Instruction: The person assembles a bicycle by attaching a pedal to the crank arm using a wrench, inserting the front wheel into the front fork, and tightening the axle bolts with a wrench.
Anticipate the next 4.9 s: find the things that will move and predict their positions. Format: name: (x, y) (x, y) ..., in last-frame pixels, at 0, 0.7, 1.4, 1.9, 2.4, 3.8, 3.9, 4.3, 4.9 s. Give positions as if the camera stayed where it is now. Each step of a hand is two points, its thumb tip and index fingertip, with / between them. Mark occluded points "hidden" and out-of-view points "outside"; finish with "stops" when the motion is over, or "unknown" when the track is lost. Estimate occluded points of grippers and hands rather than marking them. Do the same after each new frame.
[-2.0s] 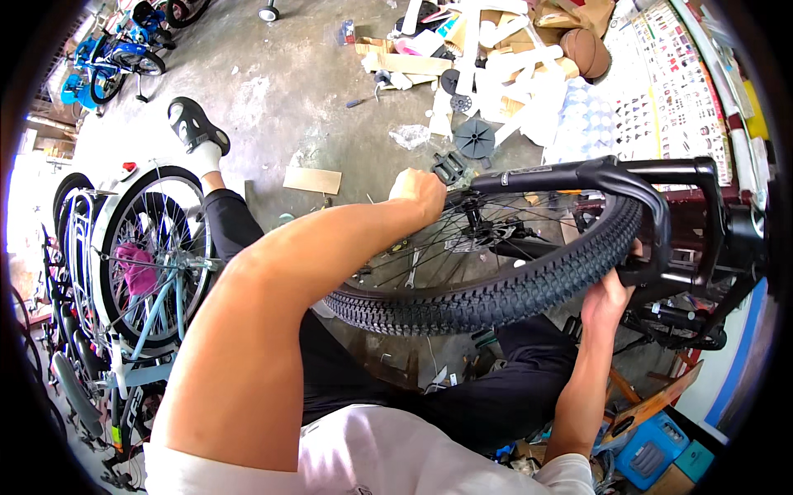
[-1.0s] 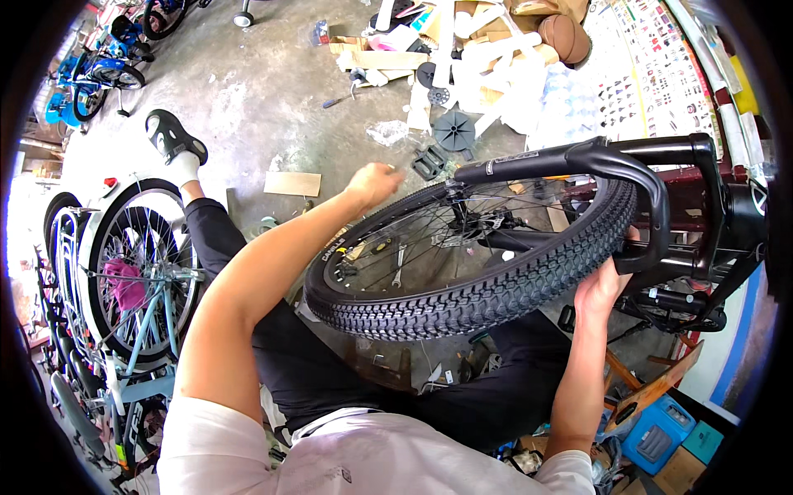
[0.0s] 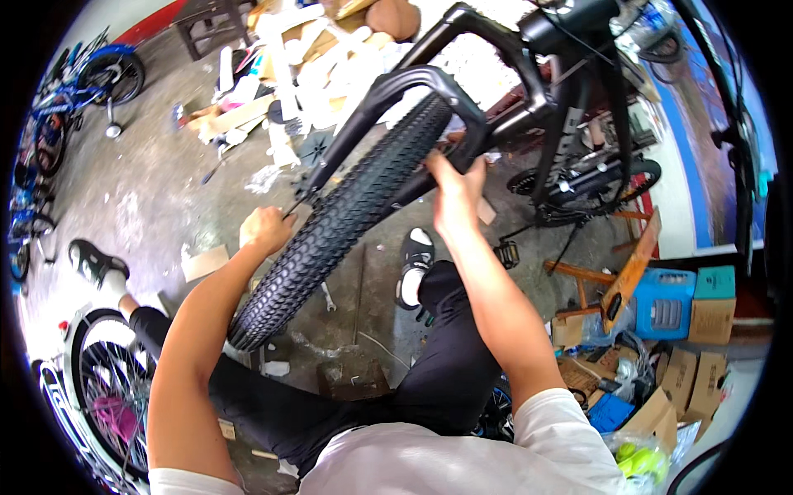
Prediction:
black mountain bike with knobby front wheel: (465, 118) (436, 104) (449, 123) (459, 125) (455, 125) (447, 115) stops
dark flat open-end wrench: (291, 209) (300, 209) (313, 211) (300, 211) (307, 223) (326, 202) (314, 205) stops
left hand: (296, 216)/(280, 225) (295, 216)/(283, 227) (312, 219)/(300, 230) (293, 212)/(280, 234) (299, 232)/(289, 231) (310, 226)/(308, 231) (308, 221)/(301, 231) (306, 215)/(296, 216) (313, 224)/(303, 232)
right hand: (432, 151)/(453, 136) (447, 170)/(435, 154) (455, 187)/(447, 183) (454, 192)/(448, 183) (450, 189)/(443, 174) (469, 180)/(456, 171) (469, 181)/(455, 173) (463, 171)/(449, 169) (445, 177)/(438, 171)

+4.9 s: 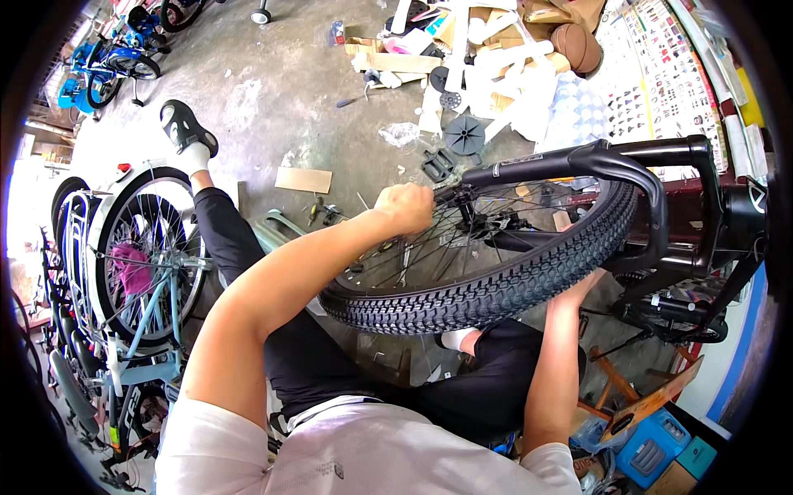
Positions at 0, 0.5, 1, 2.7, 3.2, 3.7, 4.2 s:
black mountain bike with knobby front wheel: (613, 179) (609, 177) (601, 188) (604, 189) (620, 202) (614, 205) (642, 240)
dark flat open-end wrench: (442, 188) (439, 193) (435, 194) (439, 194) (443, 196) (369, 185) (512, 341)
left hand: (434, 205)/(419, 206) (419, 206)/(410, 206) (417, 209)/(412, 212) (427, 200)/(409, 210) (433, 203)/(415, 209) (380, 204)/(364, 227) (521, 322)/(544, 290)
right hand: (581, 235)/(577, 225) (579, 238)/(570, 227) (578, 257)/(575, 236) (584, 246)/(578, 239) (587, 258)/(575, 247) (566, 237)/(584, 225) (594, 250)/(606, 238)

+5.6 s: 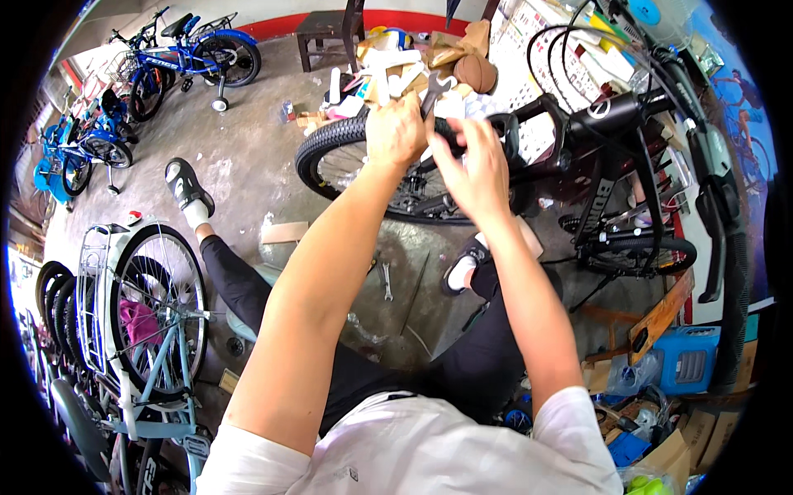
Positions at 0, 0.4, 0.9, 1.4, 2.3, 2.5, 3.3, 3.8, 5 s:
black mountain bike with knobby front wheel: (527, 155) (508, 148) (505, 141) stops
dark flat open-end wrench: (431, 99) (439, 87) (447, 151) (430, 224) (429, 213) (428, 215) (429, 219) (430, 226) (431, 217)
left hand: (429, 111)/(414, 112) (433, 114)/(412, 102) (435, 131)/(413, 100) (447, 127)/(421, 100) (444, 124)/(420, 98) stops
right hand: (438, 139)/(453, 127) (436, 85)/(433, 94) (439, 164)/(432, 156) (437, 233)/(441, 230) (438, 220)/(445, 225) (436, 223)/(443, 230) (423, 220)/(431, 228) (437, 233)/(448, 236) (432, 225)/(450, 237)

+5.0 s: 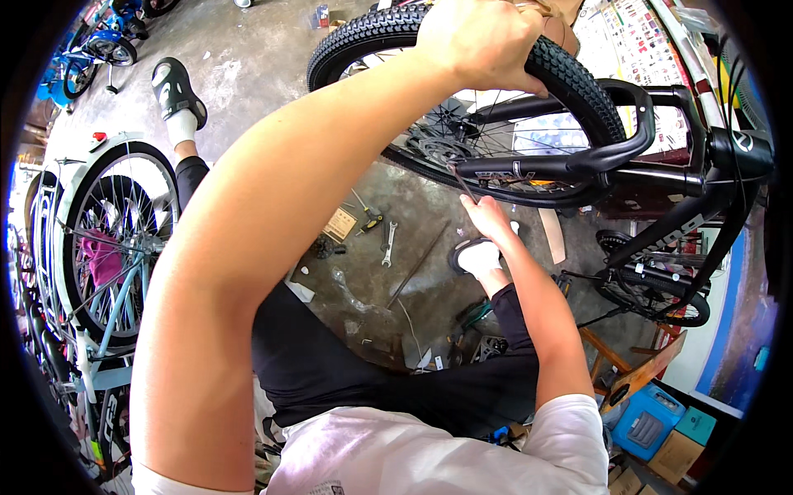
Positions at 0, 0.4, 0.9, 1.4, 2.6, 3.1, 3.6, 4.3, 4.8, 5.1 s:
black mountain bike with knobby front wheel: (616, 155) (604, 151) (594, 149) (604, 168) (605, 166) (609, 168) (606, 165) stops
left hand: (541, 84)/(520, 36) (533, 77)/(512, 32) (535, 72)/(517, 41) (532, 94)/(505, 48) (541, 97)/(514, 51) (541, 98)/(518, 53) (540, 94)/(515, 51) (529, 77)/(511, 37) (527, 81)/(521, 14) (528, 81)/(522, 9)
right hand: (463, 196)/(479, 216) (458, 198)/(472, 222) (441, 195)/(446, 213) (439, 200)/(444, 221) (449, 206)/(451, 211) (462, 196)/(462, 209) (461, 197)/(462, 209) (461, 196)/(462, 211) (460, 195)/(469, 209) (462, 197)/(471, 210)

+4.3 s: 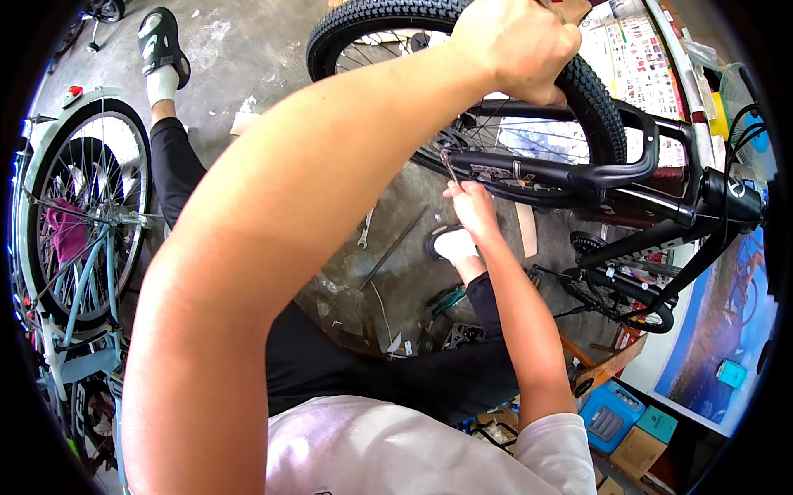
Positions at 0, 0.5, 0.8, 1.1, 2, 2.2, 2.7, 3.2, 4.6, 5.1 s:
black mountain bike with knobby front wheel: (613, 173) (611, 174) (614, 173) (617, 172) (610, 174) (610, 172) (615, 172) (599, 164) (569, 97) (563, 87)
dark flat open-end wrench: (451, 171) (453, 170) (457, 173) (459, 170) hidden hidden (372, 213) stops
left hand: (559, 84)/(551, 43) (557, 87)/(564, 25) (556, 86)/(566, 20) (559, 82)/(568, 20) (569, 91)/(573, 41) (565, 90)/(567, 40) (567, 92)/(566, 50) (559, 92)/(542, 35) (544, 55)/outside (537, 45)/outside
right hand: (453, 183)/(452, 198) (453, 182)/(458, 197) (454, 185)/(460, 199) (455, 181)/(457, 195) (394, 231)/(394, 231) (386, 234)/(388, 229) (400, 231)/(397, 213) (515, 262)/(510, 232) (446, 358)/(450, 350) (461, 364)/(466, 360)

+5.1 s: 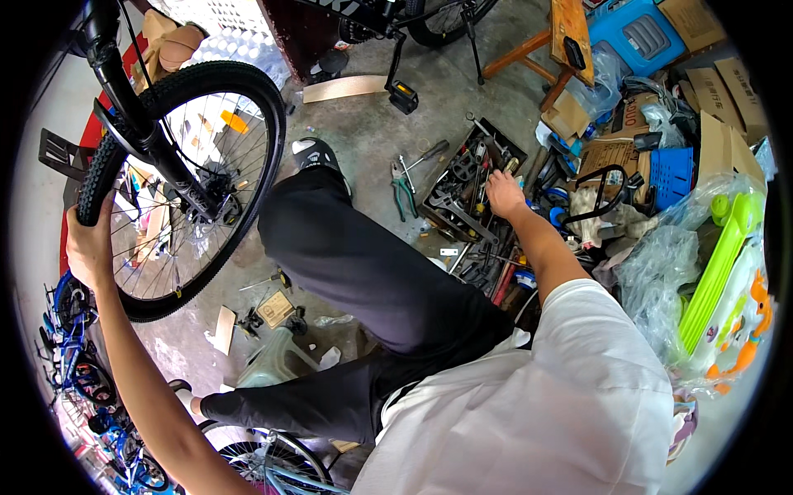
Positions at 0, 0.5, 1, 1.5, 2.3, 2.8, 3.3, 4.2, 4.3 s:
black mountain bike with knobby front wheel: (143, 134) (150, 140) (155, 131) (167, 125) (172, 133) (173, 138) stops
slim steel wrench: hidden hidden (479, 185) (440, 98) (485, 154) (479, 159) (473, 135) (499, 138) (501, 139)
right hand: (493, 198)/(492, 189) (470, 195)/(484, 182) (467, 190)/(478, 184) (427, 108)/(423, 104) (472, 148)/(472, 152) (475, 154)/(478, 158) (466, 135)/(463, 146) (491, 132)/(487, 144) (495, 132)/(486, 144)

